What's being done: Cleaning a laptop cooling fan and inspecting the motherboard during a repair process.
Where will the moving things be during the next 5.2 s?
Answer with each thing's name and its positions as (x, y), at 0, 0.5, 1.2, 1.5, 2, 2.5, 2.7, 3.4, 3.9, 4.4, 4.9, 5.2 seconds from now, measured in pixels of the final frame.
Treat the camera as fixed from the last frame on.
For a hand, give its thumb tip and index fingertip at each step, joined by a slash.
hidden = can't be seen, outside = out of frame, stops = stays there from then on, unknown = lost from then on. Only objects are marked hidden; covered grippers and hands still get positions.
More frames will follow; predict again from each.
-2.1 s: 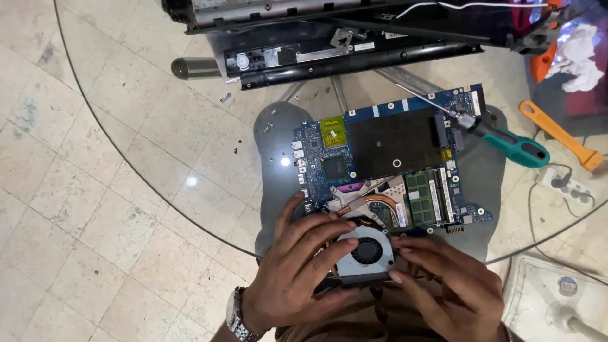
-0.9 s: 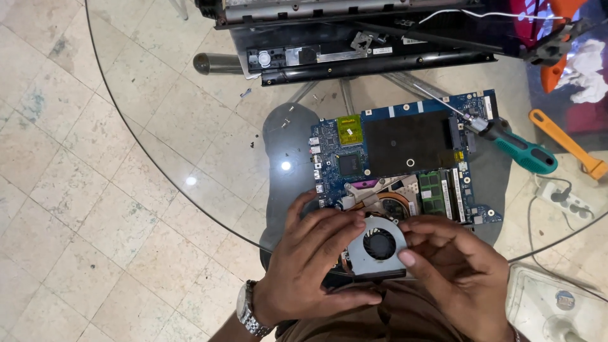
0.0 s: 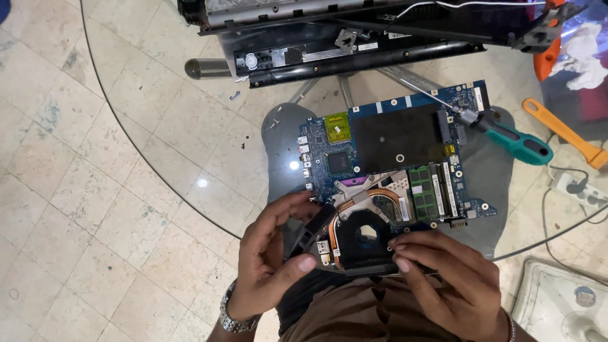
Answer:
silver and black laptop cooling fan: (312, 233) (330, 284) (321, 271) (318, 271) (321, 205) (386, 23) (386, 46) (375, 34) (389, 56) (392, 67) (393, 86) (396, 88)
small yellow-handled brush: (565, 133) (565, 133) (565, 133) (565, 133) (565, 133) (565, 133) (565, 133) (565, 133) (585, 103) (514, 32) (492, 103) (457, 136)
left hand: (315, 257)/(304, 194) (341, 310)/(343, 243) (316, 281)/(335, 241) (320, 283)/(332, 239) (333, 260)/(329, 144) (355, 28)/outside (370, 78)/outside (381, 74)/outside (383, 109)/outside (412, 114)/(421, 2) (417, 136)/(430, 18) (412, 144)/(436, 14)
right hand: (399, 260)/(396, 251) (363, 233)/(347, 212) (348, 236)/(338, 225) (345, 244)/(339, 232) (394, 140)/(391, 101) outside (478, 6)/outside (599, 53)/outside (600, 129)/(600, 117) (432, 70)/(437, 28) (434, 102)/(420, 75) (401, 127)/(407, 105)

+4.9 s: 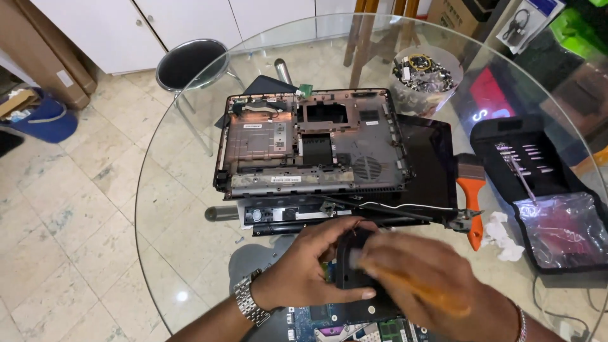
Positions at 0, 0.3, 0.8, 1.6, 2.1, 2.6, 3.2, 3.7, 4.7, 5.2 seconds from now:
silver and black laptop cooling fan: (351, 258) (352, 262) (354, 261) (350, 255) (350, 264) (352, 266) (349, 262) (344, 258) (330, 251) (326, 254)
small yellow-handled brush: (410, 284) (399, 301) (404, 274) (399, 315) (393, 310) (395, 311) (394, 292) (406, 264) (400, 296) (429, 260)
left hand: (370, 298)/(372, 220) (368, 303)/(371, 223) (367, 297)/(367, 220) (368, 274)/(362, 220) (376, 285)/(374, 228) (376, 296)/(377, 235) (374, 282)/(367, 225) (368, 275)/(353, 220) (358, 260)/(336, 215) (360, 271)/(325, 212)
right hand: (373, 280)/(363, 260) (357, 290)/(360, 275) (374, 265)/(368, 251) (363, 290)/(368, 281) (366, 283)/(367, 268) (353, 300)/(352, 282) (366, 273)/(370, 258) (372, 250)/(385, 251) (358, 277)/(369, 268) (381, 253)/(383, 243)

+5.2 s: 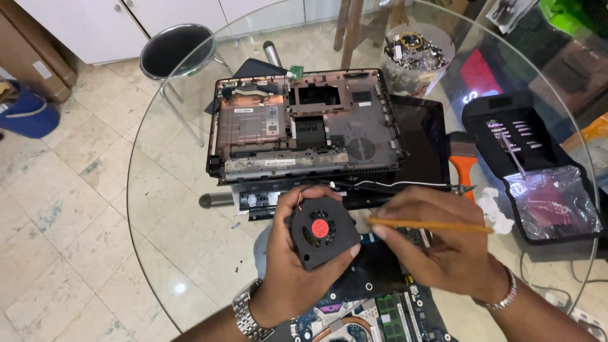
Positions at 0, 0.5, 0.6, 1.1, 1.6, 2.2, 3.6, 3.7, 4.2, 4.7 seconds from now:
silver and black laptop cooling fan: (322, 232) (365, 222) (367, 224) (370, 252) (346, 230) (350, 232) (351, 236) (359, 242) (358, 239) (354, 246)
small yellow-handled brush: (425, 225) (426, 237) (430, 212) (412, 176) (407, 275) (402, 263) (366, 296) (394, 249) (399, 237) (427, 250)
left hand: (356, 247)/(320, 190) (358, 243)/(349, 192) (355, 246)/(343, 179) (376, 302)/(373, 205) (369, 275)/(348, 189) (376, 271)/(360, 194) (373, 262)/(369, 204) (378, 280)/(361, 198) (376, 273)/(359, 198) (378, 279)/(371, 207)
right hand: (377, 228)/(378, 218) (380, 241)/(385, 233) (390, 236)/(392, 228) (391, 219)/(383, 210) (357, 250)/(379, 249) (372, 253)/(381, 252) (350, 270)/(358, 266) (371, 238)/(376, 228) (370, 227)/(366, 219) (373, 264)/(372, 251)

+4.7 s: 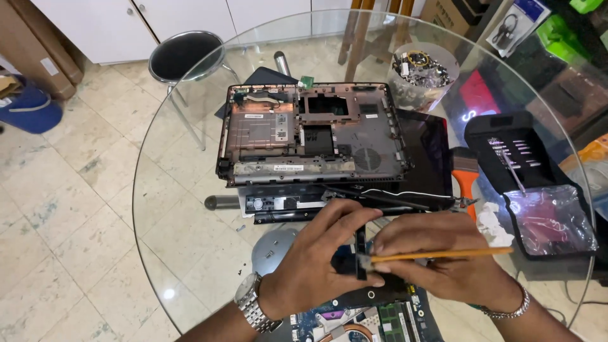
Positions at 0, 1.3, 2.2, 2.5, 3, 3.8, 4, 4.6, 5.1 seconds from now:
silver and black laptop cooling fan: (362, 249) (354, 260) (353, 259) (353, 259) (354, 261) (343, 250) (345, 248) (342, 249) (348, 258)
small yellow-handled brush: (434, 255) (412, 306) (410, 299) (419, 281) (417, 309) hidden hidden hidden hidden
left hand: (385, 282)/(380, 212) (359, 268)/(369, 231) (365, 270)/(367, 231) (358, 268)/(367, 231) (360, 269)/(367, 230) (358, 252)/(364, 221) (357, 251)/(366, 218) (354, 252)/(364, 221) (356, 265)/(370, 219)
right hand: (381, 267)/(381, 254) (365, 292)/(356, 276) (358, 297)/(347, 283) (368, 285)/(357, 268) (370, 291)/(356, 277) (485, 251)/(497, 250) (457, 250)/(461, 248) (384, 259)/(385, 253) (334, 252)/(328, 231)

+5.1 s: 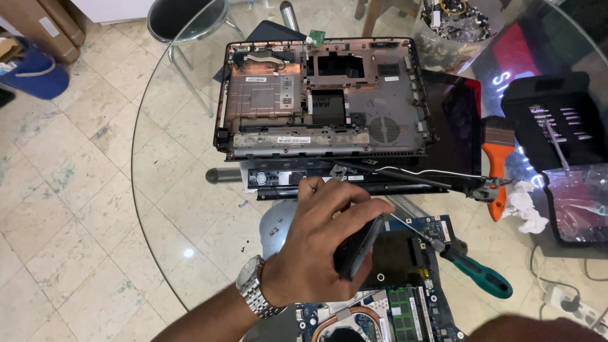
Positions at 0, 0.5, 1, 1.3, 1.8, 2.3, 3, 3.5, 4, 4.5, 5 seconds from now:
silver and black laptop cooling fan: (358, 248) (362, 251) (359, 248) (356, 248) (351, 233) (350, 225) (347, 240) (343, 235) (347, 240) stops
small yellow-handled brush: hidden (453, 300) (432, 282) (426, 276) (470, 260) (431, 264) (416, 259) (407, 284) (403, 291) (400, 289) (411, 279)
left hand: (368, 255)/(386, 206) (378, 249)/(383, 208) (373, 241)/(374, 211) (368, 242)/(372, 211) (362, 246)/(363, 199) (350, 226)/(379, 194) (305, 190)/(384, 209) (310, 193)/(372, 207) (318, 200)/(377, 210) (314, 196)/(375, 209) (314, 197)/(376, 207)
right hand: (343, 243)/(337, 217) (416, 284)/(389, 259) (397, 262)/(383, 242) (385, 254)/(378, 241) (428, 232)/(425, 219) (382, 246)/(381, 231) (369, 249)/(363, 246) (364, 264)/(356, 250) (362, 263)/(353, 249) (363, 266)/(353, 245) (370, 260)/(358, 246)

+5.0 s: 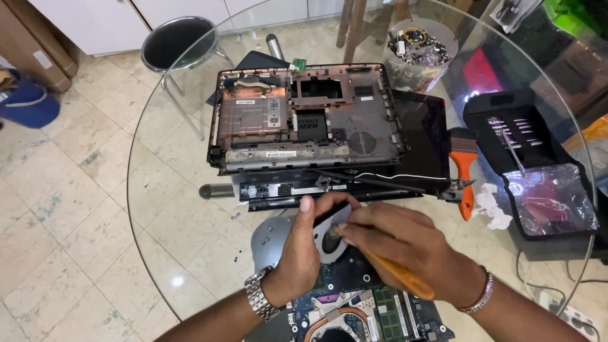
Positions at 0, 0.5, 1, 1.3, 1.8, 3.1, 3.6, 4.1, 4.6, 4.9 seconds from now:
silver and black laptop cooling fan: (332, 234) (330, 233) (331, 233) (330, 234) (326, 232) (363, 223) (353, 212) (356, 214) (361, 223) (356, 219)
small yellow-handled brush: (387, 264) (386, 267) (384, 270) (379, 263) (423, 240) (396, 177) (428, 217) (430, 232) (432, 247) (433, 244)
left hand: (299, 198)/(356, 207) (297, 198)/(356, 210) (300, 196)/(358, 213) (299, 196)/(357, 211) (292, 185)/(360, 202) (347, 219)/(367, 212) (346, 226)/(360, 175) (363, 252)/(352, 182) (364, 265)/(359, 188) (363, 262)/(354, 185)
right hand: (351, 251)/(339, 238) (348, 262)/(338, 246) (346, 263)/(340, 246) (344, 254)/(338, 235) (376, 218)/(376, 209) (381, 208)/(368, 191) (395, 219)/(387, 203) (387, 236)/(376, 223) (386, 249)/(377, 239) (389, 245)/(383, 240)

